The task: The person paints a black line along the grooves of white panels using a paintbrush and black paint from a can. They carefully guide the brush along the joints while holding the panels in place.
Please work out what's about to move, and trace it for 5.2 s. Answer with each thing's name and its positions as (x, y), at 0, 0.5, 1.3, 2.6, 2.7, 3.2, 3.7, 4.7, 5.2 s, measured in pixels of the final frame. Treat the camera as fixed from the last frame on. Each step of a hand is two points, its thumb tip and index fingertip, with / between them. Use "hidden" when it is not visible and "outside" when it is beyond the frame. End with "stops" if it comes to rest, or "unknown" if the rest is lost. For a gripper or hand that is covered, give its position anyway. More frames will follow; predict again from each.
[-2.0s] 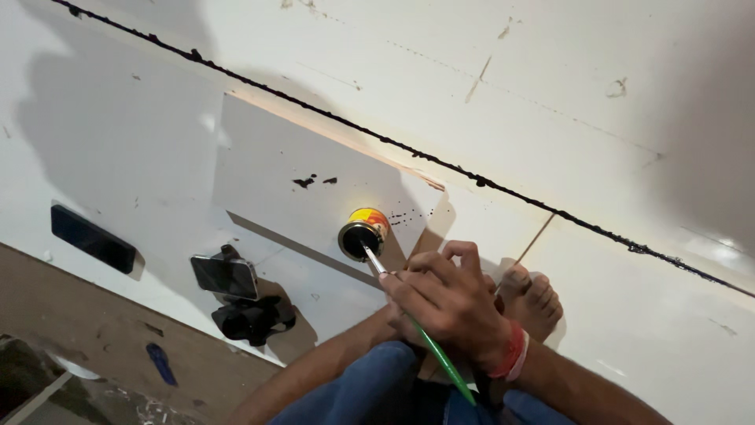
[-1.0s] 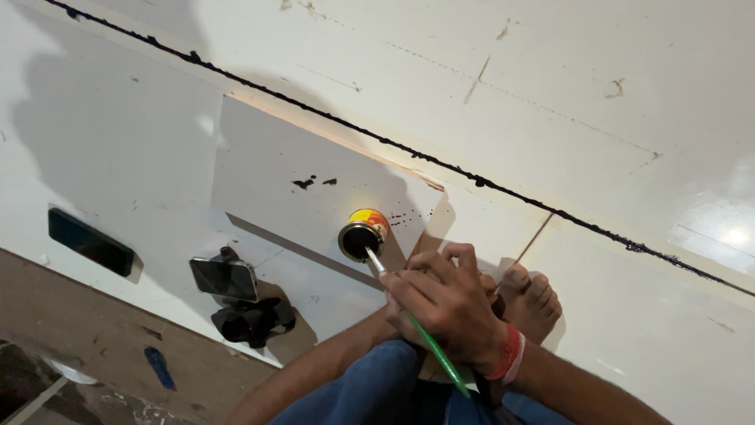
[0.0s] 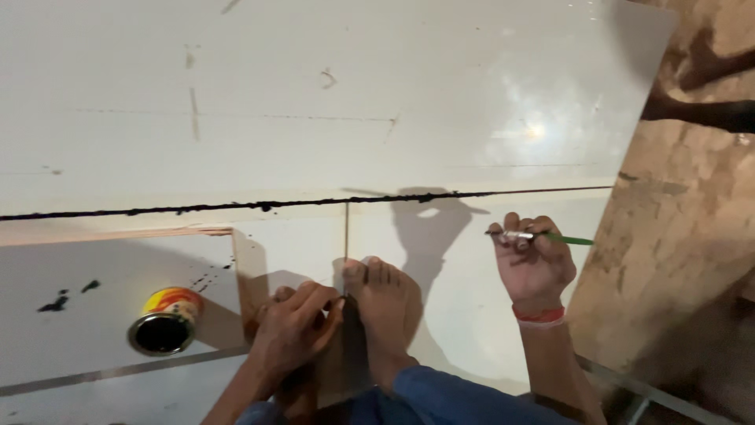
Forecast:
green-handled paintbrush: (539, 237) (571, 221) (580, 220) (577, 221) (580, 222) (575, 235) (579, 236) (598, 228) (585, 228)
right hand: (541, 244)/(535, 235) (561, 216)/(554, 212) (554, 210)/(550, 206) (555, 210)/(548, 209) (556, 211)/(550, 209) (542, 214)/(539, 208) (548, 210)/(547, 204) (564, 209)/(562, 201) (552, 208)/(551, 203)

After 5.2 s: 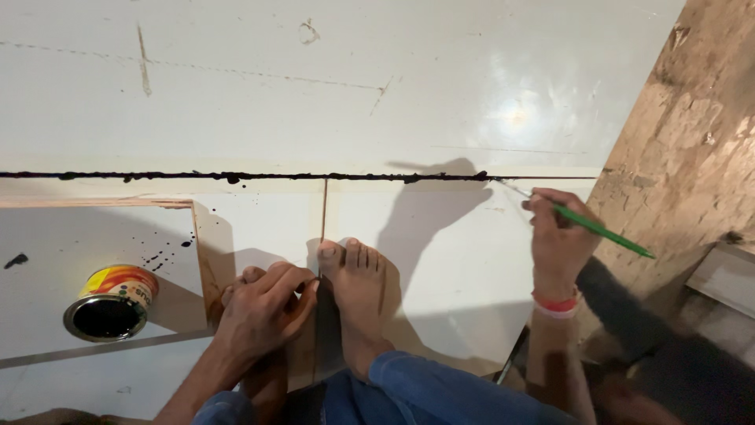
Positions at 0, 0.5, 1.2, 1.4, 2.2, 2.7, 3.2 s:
green-handled paintbrush: (571, 216) (570, 215) (593, 214) (589, 215) (183, 397) (194, 386) (229, 273)
left hand: (314, 289)/(308, 280) (315, 290)/(308, 280) (314, 290)/(309, 282) (314, 290)/(306, 282) (341, 268)/(342, 280) (324, 242)/(332, 257) (298, 302)/(297, 270)
right hand: (540, 195)/(540, 189) (538, 198)/(537, 193) (561, 192)/(556, 196) (555, 196)/(552, 196) (134, 385)/(105, 374) (153, 380)/(127, 355) (202, 295)/(186, 294)

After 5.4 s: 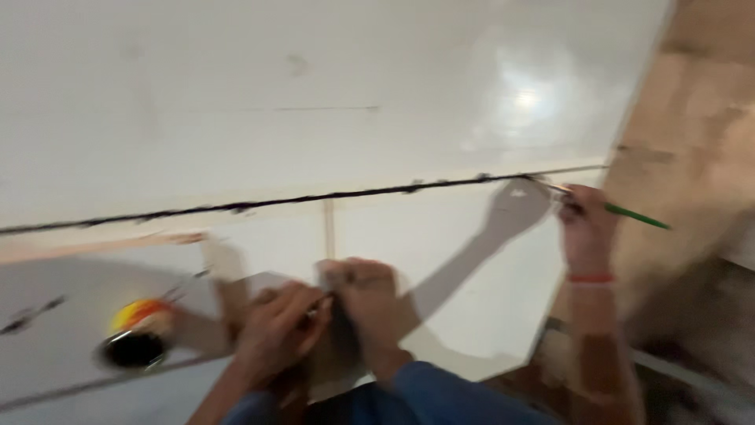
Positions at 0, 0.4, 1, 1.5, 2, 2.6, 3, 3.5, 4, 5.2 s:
green-handled paintbrush: (599, 204) (596, 202) (608, 196) (642, 213) (612, 222) (603, 225) (597, 230) (620, 224) (543, 232) (253, 308)
small white rectangular board: (88, 319) (88, 319) (88, 319) (88, 319) (88, 319) (88, 319) (88, 319) (88, 319) (88, 319) (79, 285)
yellow can of black paint: (137, 335) (137, 335) (137, 335) (137, 335) (137, 335) (137, 335) (137, 335) (137, 335) (137, 335) (150, 304)
left hand: (325, 307)/(319, 298) (325, 300)/(320, 296) (321, 305)/(315, 295) (338, 303)/(330, 292) (336, 301)/(329, 290) (336, 301)/(329, 288) (337, 301)/(330, 288) (337, 301)/(330, 288) (335, 303)/(329, 290) outside
right hand: (573, 192)/(570, 196) (499, 222)/(503, 219) (347, 277)/(340, 269) (352, 267)/(344, 258) (586, 199)/(585, 193) (581, 201)/(578, 196) (573, 206)/(573, 198) (600, 202)/(601, 193) (514, 208)/(516, 198) (236, 320)/(236, 303)

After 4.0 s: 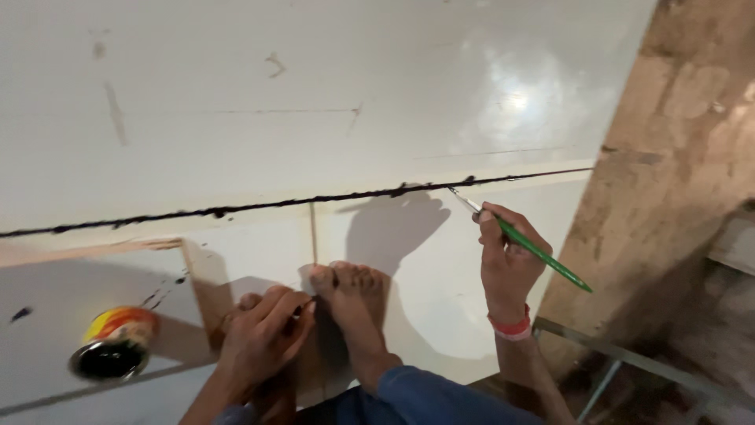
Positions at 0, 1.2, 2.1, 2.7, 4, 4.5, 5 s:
green-handled paintbrush: (517, 237) (223, 322) (218, 325) (227, 317) (373, 239) (595, 159) (588, 144)
small white rectangular board: (79, 323) outside outside outside (131, 155) (484, 69) (508, 88)
yellow can of black paint: (114, 344) (114, 321) (114, 332) (112, 329) (249, 179) (569, 106) (561, 97)
left hand: (310, 314)/(304, 301) outside outside outside outside (301, 82)/(296, 53) (374, 156)/(372, 118)
right hand: (488, 213)/(490, 203) (205, 335)/(204, 318) (197, 341)/(198, 322) (212, 334)/(216, 313) (348, 211)/(347, 198) (602, 133)/(597, 122) (596, 108)/(597, 88)

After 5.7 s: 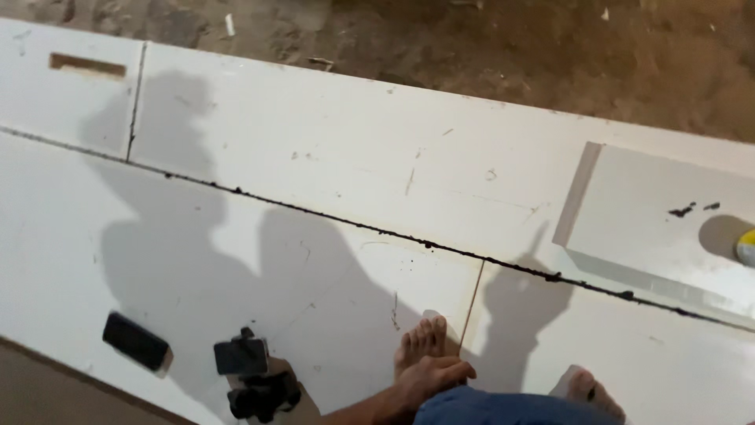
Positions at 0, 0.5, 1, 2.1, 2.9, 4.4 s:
left hand: (461, 385)/(468, 377) (460, 393)/(467, 380) (471, 380)/(472, 357) (479, 371)/(477, 357) (478, 364)/(475, 351) (506, 372)/(506, 364)
right hand: (680, 303)/(690, 288) outside outside (752, 329)/outside outside (693, 386)/(698, 377)

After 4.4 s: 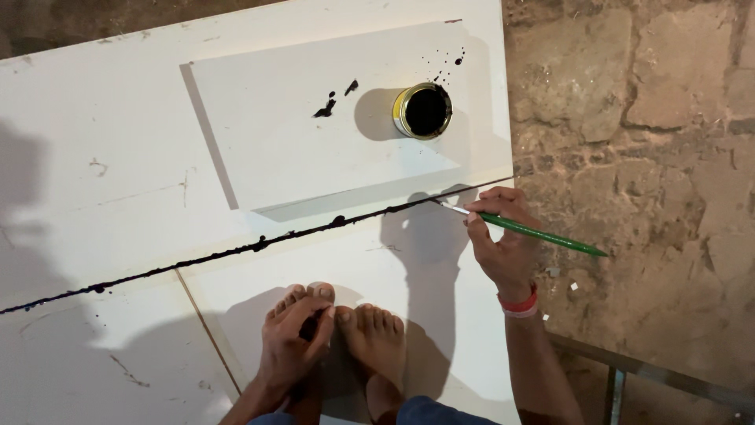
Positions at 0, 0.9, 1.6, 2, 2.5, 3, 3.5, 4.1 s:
green-handled paintbrush: (517, 228) (506, 234) (502, 242) (515, 245) (535, 240) (503, 241) (489, 233) (481, 210)
right hand: (474, 216)/(471, 207) (462, 215)/(460, 204) (462, 216)/(462, 206) (470, 213)/(473, 204) (490, 211)/(492, 203) (456, 218)/(457, 209) (440, 215)/(439, 209) (437, 196)/(437, 194)

